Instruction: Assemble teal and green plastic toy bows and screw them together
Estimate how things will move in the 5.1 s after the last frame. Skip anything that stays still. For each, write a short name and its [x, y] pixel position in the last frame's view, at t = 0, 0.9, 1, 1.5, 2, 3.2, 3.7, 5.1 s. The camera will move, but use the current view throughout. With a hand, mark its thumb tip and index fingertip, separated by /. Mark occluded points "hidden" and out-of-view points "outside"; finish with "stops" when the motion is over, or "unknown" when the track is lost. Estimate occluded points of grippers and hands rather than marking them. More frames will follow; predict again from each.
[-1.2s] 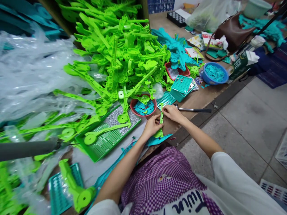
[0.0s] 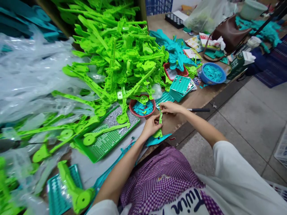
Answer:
left hand: [161, 125]/[161, 115] [161, 123]/[161, 114] [161, 123]/[162, 114] [161, 123]/[162, 114] [157, 121]/[159, 116] [158, 125]/[159, 125] [159, 124]/[156, 126] [159, 125]/[157, 122]

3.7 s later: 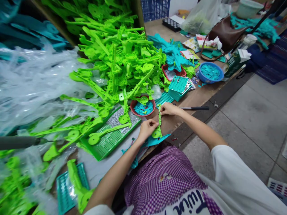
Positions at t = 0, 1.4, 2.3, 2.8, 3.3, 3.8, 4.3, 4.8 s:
left hand: [159, 123]/[157, 125] [159, 124]/[157, 122] [158, 125]/[159, 121] [158, 125]/[160, 124] [159, 125]/[158, 121] [159, 125]/[159, 117] [159, 125]/[160, 117] [157, 127]/[159, 126]
right hand: [161, 115]/[161, 114] [159, 115]/[159, 115] [160, 116]/[160, 115] [160, 116]/[159, 115] [160, 114]/[159, 114] [161, 114]/[158, 112] [161, 116]/[156, 115] [159, 120]/[157, 116]

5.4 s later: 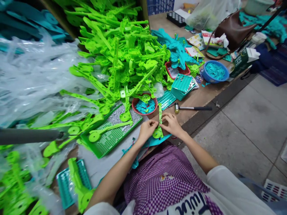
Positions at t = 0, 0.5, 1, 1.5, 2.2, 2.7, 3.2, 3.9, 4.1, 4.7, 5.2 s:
left hand: [157, 122]/[157, 125] [159, 122]/[158, 125] [159, 122]/[159, 124] [162, 125]/[159, 125] [161, 125]/[160, 125] [163, 123]/[160, 125] [163, 123]/[158, 125] [160, 123]/[159, 123] [160, 124]/[160, 123] [160, 124]/[162, 122] [160, 124]/[162, 121]
right hand: [160, 124]/[160, 121] [160, 123]/[160, 124] [161, 123]/[161, 124] [161, 124]/[160, 125] [161, 123]/[161, 125] [160, 123]/[162, 125] [159, 123]/[161, 121] [159, 116]/[160, 114] [160, 116]/[160, 114] [161, 115]/[160, 114] [161, 112]/[159, 112]

